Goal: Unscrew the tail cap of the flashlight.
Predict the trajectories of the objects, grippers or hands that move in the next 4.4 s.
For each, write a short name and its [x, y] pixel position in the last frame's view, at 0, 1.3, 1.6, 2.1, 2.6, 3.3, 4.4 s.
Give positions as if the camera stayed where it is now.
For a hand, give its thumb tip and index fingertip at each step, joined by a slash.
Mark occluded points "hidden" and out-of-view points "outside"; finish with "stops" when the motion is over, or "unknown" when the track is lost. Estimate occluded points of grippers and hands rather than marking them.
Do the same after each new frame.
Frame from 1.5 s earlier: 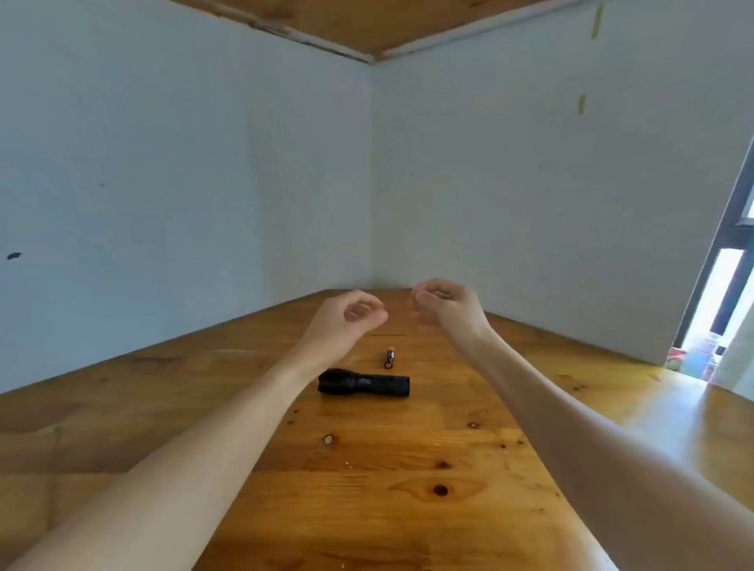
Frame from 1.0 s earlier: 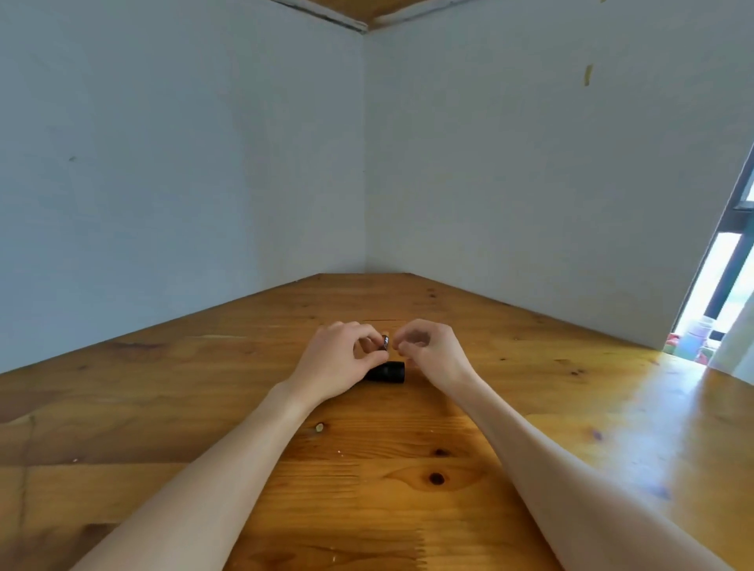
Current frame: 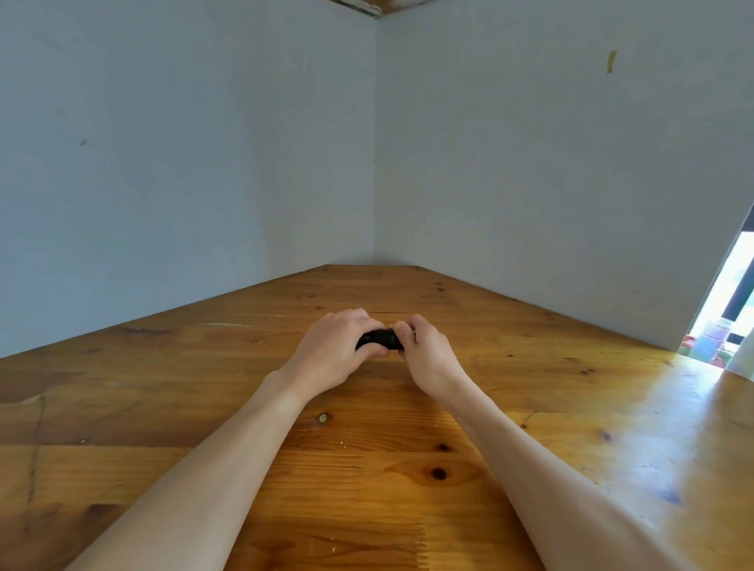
black flashlight body: [364, 339] [349, 345] [364, 341] [356, 339] [350, 339] stops
left hand: [388, 347]/[391, 335] [380, 343]/[375, 354] [388, 355]/[383, 336] [376, 346]/[380, 334] [369, 344]/[372, 335] stops
right hand: [399, 320]/[391, 334] [405, 328]/[397, 344] [421, 325]/[410, 336] [402, 321]/[397, 335] [403, 322]/[396, 328] [403, 326]/[398, 330] [400, 334]/[396, 326]

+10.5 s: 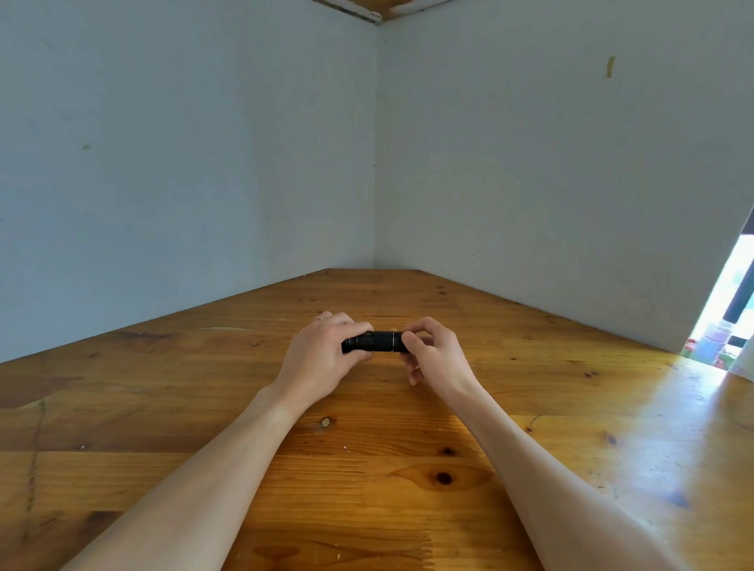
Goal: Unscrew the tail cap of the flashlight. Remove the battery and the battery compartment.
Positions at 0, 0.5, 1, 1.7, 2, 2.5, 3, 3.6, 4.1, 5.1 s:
black flashlight body: [355, 341] [356, 342] [357, 343] [356, 343] [355, 341] [356, 342] [356, 341] [364, 339] [391, 318] [334, 312]
black flashlight tail cap: [402, 343] [404, 344] [404, 346] [404, 343] [408, 340] [429, 340] [437, 352] [439, 356] stops
left hand: [372, 349]/[377, 336] [374, 349]/[379, 336] [375, 350]/[380, 338] [374, 349]/[379, 336] [373, 350]/[377, 336] [372, 349]/[376, 337] [371, 349]/[373, 340] [378, 347]/[387, 328] [397, 326]/[384, 294] [338, 314]/[326, 295]
right hand: [405, 332]/[400, 332] [406, 327]/[397, 335] [405, 330]/[398, 335] [404, 332]/[396, 334] [405, 336]/[398, 329] [421, 339]/[427, 327] [436, 356]/[434, 338] [409, 310]/[394, 334] [402, 345]/[384, 343] [406, 329]/[382, 338]

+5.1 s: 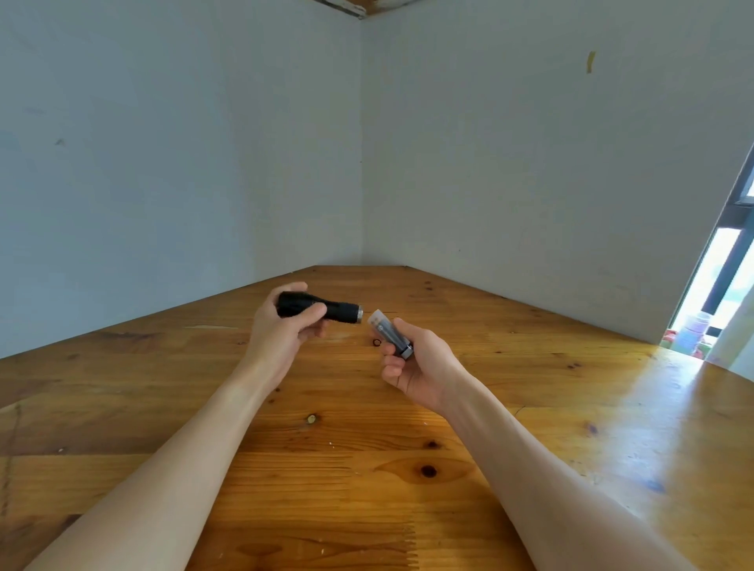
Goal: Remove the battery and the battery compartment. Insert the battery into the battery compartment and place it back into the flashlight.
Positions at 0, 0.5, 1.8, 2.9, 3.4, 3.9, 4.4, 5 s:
black flashlight body: [319, 308] [350, 356] [356, 364] [356, 364] [356, 361] [351, 336] [343, 331] [353, 324]
translucent plastic battery sleeve: [386, 328] [393, 318] [360, 322] [368, 324] [385, 316] [404, 312] [374, 311] hidden
large dark battery with pale end: [396, 339] [401, 335] [427, 310] hidden hidden hidden hidden [457, 357]
left hand: [323, 311]/[311, 292] [356, 365]/[350, 342] [347, 327]/[357, 314] [357, 333]/[365, 314] [377, 362]/[373, 316] [359, 345]/[367, 326] [357, 340]/[367, 319] [355, 333]/[373, 313]
right hand: [392, 325]/[368, 334] [392, 323]/[382, 320] [427, 310]/[421, 313] [438, 296]/[431, 311] [403, 312]/[403, 312] [421, 306]/[416, 298] [378, 310]/[381, 291] [361, 330]/[353, 303]

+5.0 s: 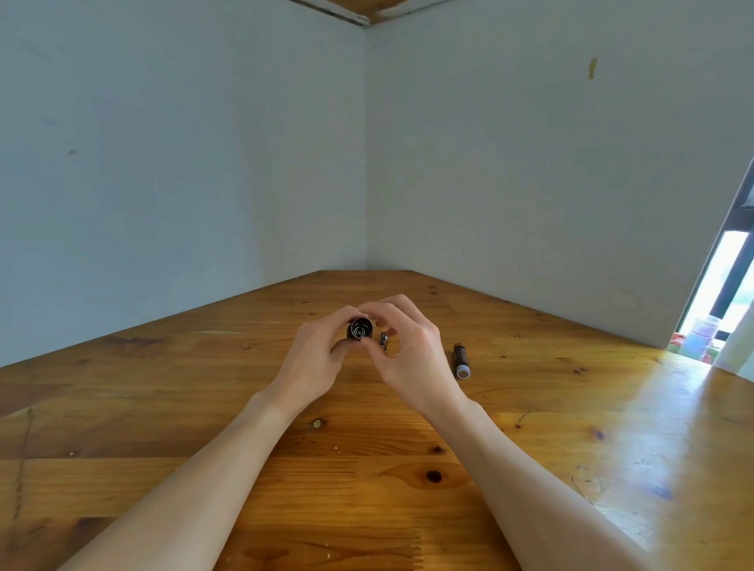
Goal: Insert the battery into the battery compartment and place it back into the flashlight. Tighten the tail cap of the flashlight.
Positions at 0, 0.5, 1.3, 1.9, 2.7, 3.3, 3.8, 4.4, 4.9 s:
black flashlight body: [358, 328] [339, 325] [339, 329] [336, 328] [345, 330] stops
black flashlight tail cap: [427, 361] [427, 361] [427, 361] [427, 361] [427, 361] [415, 349] [407, 341] [387, 328] [383, 328]
small black and copper battery: [384, 340] [384, 340] [371, 355] [367, 316] [366, 330] hidden hidden hidden hidden
left hand: [360, 338]/[378, 318] [342, 335]/[350, 310] [345, 338]/[353, 314] [348, 337]/[357, 316] [349, 337]/[365, 316] stops
right hand: [365, 335]/[358, 309] [364, 361]/[366, 347] [384, 349]/[382, 340] [376, 320]/[378, 306] [370, 335]/[366, 321] [417, 355]/[417, 329] [405, 343]/[409, 326] [396, 331]/[393, 312] [392, 332]/[392, 311]

